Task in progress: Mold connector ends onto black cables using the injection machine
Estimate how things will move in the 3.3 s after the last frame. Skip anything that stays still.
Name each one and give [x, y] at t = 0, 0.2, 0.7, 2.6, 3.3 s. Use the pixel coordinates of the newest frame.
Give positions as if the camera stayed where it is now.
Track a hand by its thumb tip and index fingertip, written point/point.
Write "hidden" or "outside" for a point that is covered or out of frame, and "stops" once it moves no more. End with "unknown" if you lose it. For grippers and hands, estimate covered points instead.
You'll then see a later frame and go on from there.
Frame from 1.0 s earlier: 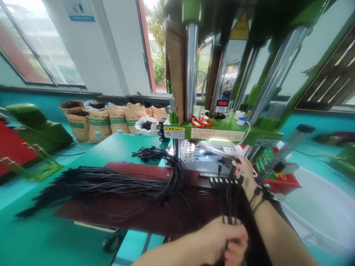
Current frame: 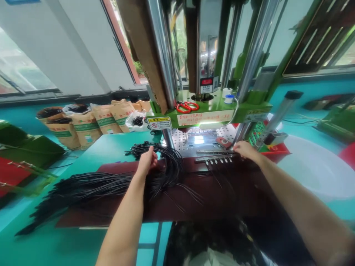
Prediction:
bunch of black cables with molded black plugs: [153, 150] [160, 152] hidden hidden hidden
long metal connector fixture bar: [214, 158] [214, 158] [217, 158] hidden [203, 134]
bunch of black cables with metal connectors: [221, 173] [221, 173] [224, 178] [209, 152] [206, 154]
left hand: [152, 147]/[156, 156] [167, 156]/[167, 163] [223, 194]/[214, 196] [203, 139]/[202, 140] unknown

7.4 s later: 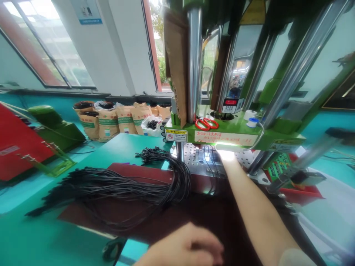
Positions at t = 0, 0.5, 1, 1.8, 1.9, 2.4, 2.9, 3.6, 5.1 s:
bunch of black cables with metal connectors: hidden hidden [253, 203] [253, 203] [253, 203] [253, 203] [253, 203] [253, 206] outside
left hand: [215, 260]/[226, 255] [150, 246]/[148, 242] [162, 237]/[156, 229] [156, 239]/[151, 230] [155, 241]/[150, 232] [155, 241]/[150, 231] [159, 237]/[154, 227] [240, 212]/[239, 199] outside

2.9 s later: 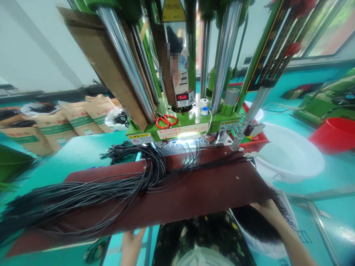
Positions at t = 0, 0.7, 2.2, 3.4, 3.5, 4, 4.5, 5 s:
long metal connector fixture bar: [212, 146] hidden hidden [209, 147] [207, 150] [219, 163] [219, 160] [222, 161]
bunch of black cables with metal connectors: [215, 163] [218, 164] [224, 213] [200, 185] [199, 184] [212, 187] [215, 189] [208, 188]
left hand: [146, 218]/[141, 212] [210, 172]/[209, 163] [219, 241]/[222, 234] [205, 168]/[204, 174] [205, 168]/[204, 174] [224, 180]/[218, 183] [224, 181]/[221, 182] [212, 169]/[212, 174]
right hand: [248, 197]/[249, 190] [259, 196]/[259, 180] [214, 202]/[203, 201] [219, 150]/[213, 146] [218, 156]/[213, 153] [229, 171]/[222, 171] [229, 172]/[220, 167] [229, 173]/[224, 166]

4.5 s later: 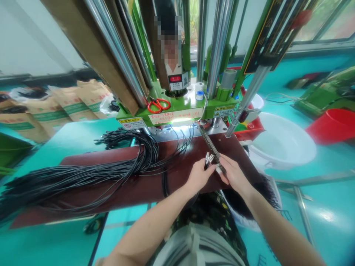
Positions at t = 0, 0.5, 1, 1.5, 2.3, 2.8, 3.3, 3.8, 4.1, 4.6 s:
long metal connector fixture bar: [212, 146] [216, 147] [210, 147] [209, 148] [204, 150] [205, 152] [201, 154] [201, 154] [201, 156] [200, 159]
bunch of black cables with metal connectors: [205, 171] [198, 170] [202, 174] [198, 174] [200, 178] [197, 179] [196, 181] [196, 183] [197, 184] [196, 186]
left hand: [215, 165]/[212, 167] [204, 154]/[204, 159] [214, 160]/[212, 168] [200, 155]/[200, 158] [208, 158]/[205, 167] [202, 155]/[200, 167] [200, 155]/[199, 167] [189, 154]/[188, 160] [194, 157]/[190, 162] [194, 158]/[190, 163]
right hand: [220, 157]/[213, 152] [221, 158]/[216, 151] [220, 160]/[214, 153] [218, 161]/[214, 154] [215, 164]/[210, 157] [216, 164]/[212, 156] [213, 167]/[209, 158] [213, 166]/[209, 158] [213, 167]/[209, 159] [212, 169]/[208, 160]

